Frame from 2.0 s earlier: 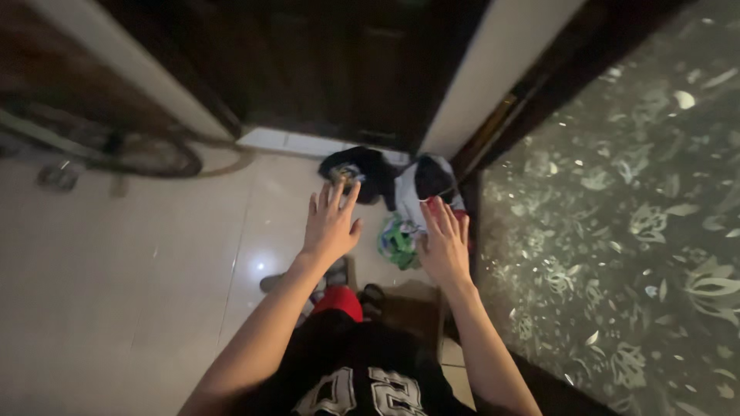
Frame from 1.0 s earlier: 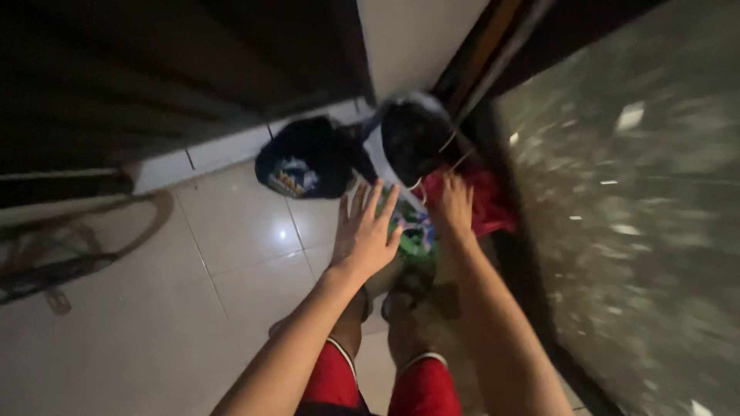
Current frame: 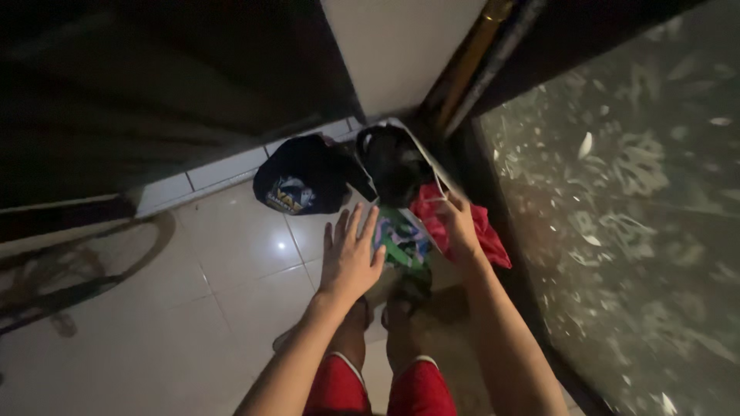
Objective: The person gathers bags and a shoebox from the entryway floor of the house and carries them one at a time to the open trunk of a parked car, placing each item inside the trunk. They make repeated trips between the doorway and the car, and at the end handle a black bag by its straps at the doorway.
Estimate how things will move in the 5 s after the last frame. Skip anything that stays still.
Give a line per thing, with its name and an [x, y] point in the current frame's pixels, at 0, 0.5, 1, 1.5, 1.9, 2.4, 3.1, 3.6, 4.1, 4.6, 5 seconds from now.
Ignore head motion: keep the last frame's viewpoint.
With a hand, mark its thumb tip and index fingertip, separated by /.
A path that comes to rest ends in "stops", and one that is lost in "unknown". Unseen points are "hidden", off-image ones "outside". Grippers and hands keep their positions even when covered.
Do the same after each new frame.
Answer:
white atmos paper bag filled with pink and black items: [419, 194] [449, 246] outside outside outside outside outside outside outside outside outside
left hand: [384, 245]/[374, 201] [385, 261]/[376, 211] [429, 377]/[464, 340] outside outside outside outside outside outside outside outside
right hand: [436, 202]/[432, 202] [471, 244]/[470, 234] outside outside outside outside outside outside outside outside outside

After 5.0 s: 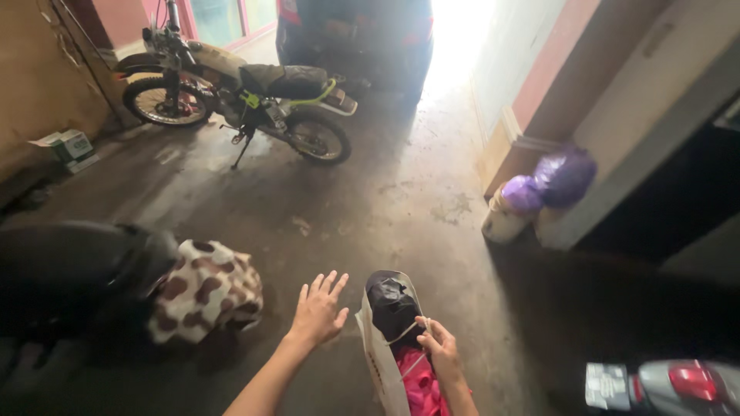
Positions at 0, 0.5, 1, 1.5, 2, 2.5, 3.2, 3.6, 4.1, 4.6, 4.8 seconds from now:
white atmos paper bag filled with pink and black items: [400, 347] [424, 200] [442, 129] [435, 83] [410, 50] [390, 20] outside outside outside outside outside
left hand: [345, 313]/[345, 274] [383, 179]/[381, 154] [407, 124]/[404, 108] [404, 84]/[399, 72] [385, 51]/[381, 40] [368, 31]/[363, 21] outside outside outside outside outside
right hand: [418, 337]/[416, 318] [441, 198]/[439, 190] [446, 135]/[441, 131] [438, 88]/[435, 86] [412, 57]/[409, 55] [391, 28]/[386, 27] outside outside outside outside outside

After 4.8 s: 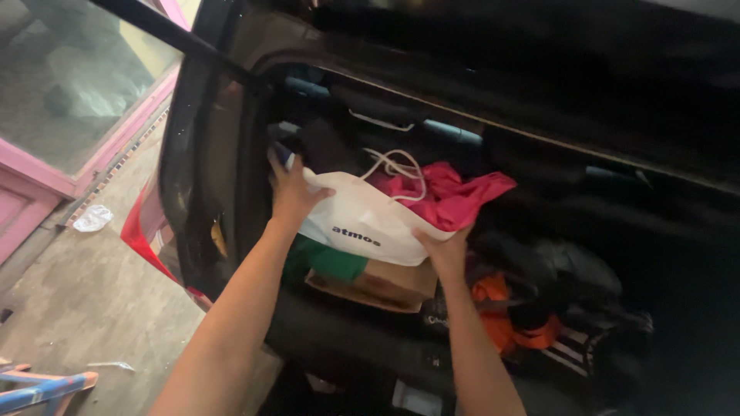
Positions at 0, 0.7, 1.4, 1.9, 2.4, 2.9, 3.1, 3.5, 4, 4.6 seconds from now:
white atmos paper bag filled with pink and black items: [376, 208] [369, 220] [382, 236] hidden hidden hidden hidden hidden hidden hidden
left hand: [332, 193]/[298, 153] [319, 222]/[285, 182] outside/[592, 407] outside outside unknown
right hand: [415, 233]/[463, 210] [424, 252]/[477, 215] outside outside outside unknown

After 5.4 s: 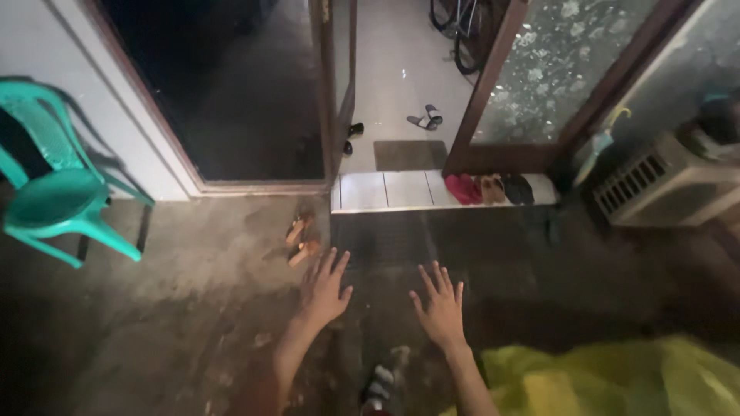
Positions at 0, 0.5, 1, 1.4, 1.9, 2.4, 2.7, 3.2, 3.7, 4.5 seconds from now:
left hand: [349, 288]/[346, 251] [375, 143]/[370, 119] [391, 57]/[391, 37] [417, 17]/outside outside [482, 7]/outside [504, 16]/[517, 8] [533, 39]/[547, 37] [513, 91]/[524, 94] [495, 114]/[504, 118]
right hand: [411, 291]/[422, 263] [420, 141]/[426, 123] [421, 67]/[429, 54] [442, 26]/[449, 14] [470, 8]/[478, 0] [491, 13]/[501, 9] [515, 24]/[527, 22] [532, 48]/[545, 51] [495, 125]/[499, 132] [495, 160]/[494, 167]

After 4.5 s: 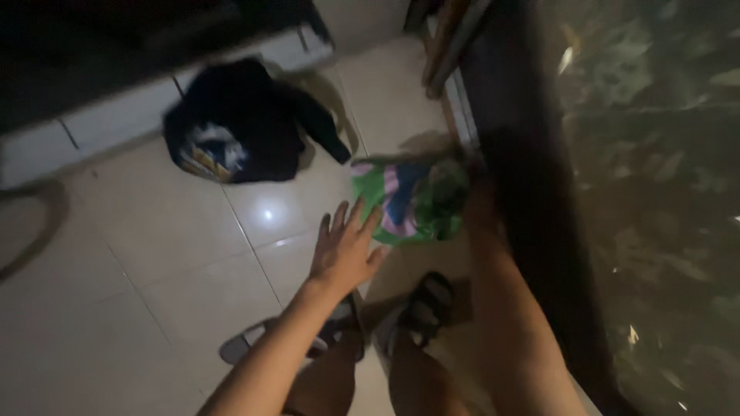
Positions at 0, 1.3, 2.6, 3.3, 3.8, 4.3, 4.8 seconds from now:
small green tote bag with pink and blue pattern: [410, 201] [375, 241] hidden hidden hidden hidden hidden
left hand: [381, 251]/[376, 207] [357, 355]/[337, 278] unknown
right hand: [464, 176]/[481, 172] [392, 318]/[387, 303] unknown

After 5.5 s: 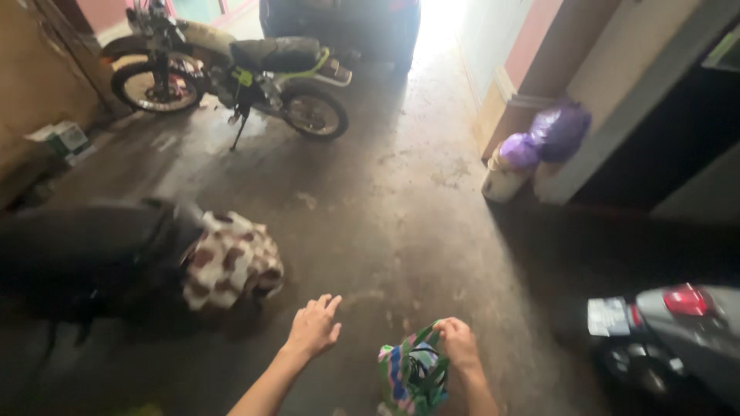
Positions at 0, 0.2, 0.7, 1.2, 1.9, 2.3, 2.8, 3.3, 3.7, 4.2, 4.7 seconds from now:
small green tote bag with pink and blue pattern: [413, 374] [430, 277] [428, 151] [429, 94] [413, 38] [393, 16] outside outside outside outside outside
left hand: [339, 325]/[338, 293] [367, 237]/[363, 212] [380, 129]/[379, 113] [393, 72]/[389, 61] [380, 25]/[376, 18] [364, 7]/outside outside outside outside outside outside
right hand: [443, 315]/[435, 321] [448, 233]/[441, 238] [443, 123]/[440, 129] [437, 72]/[434, 77] [419, 21]/[418, 27] [395, 1]/[395, 6] outside outside outside outside outside

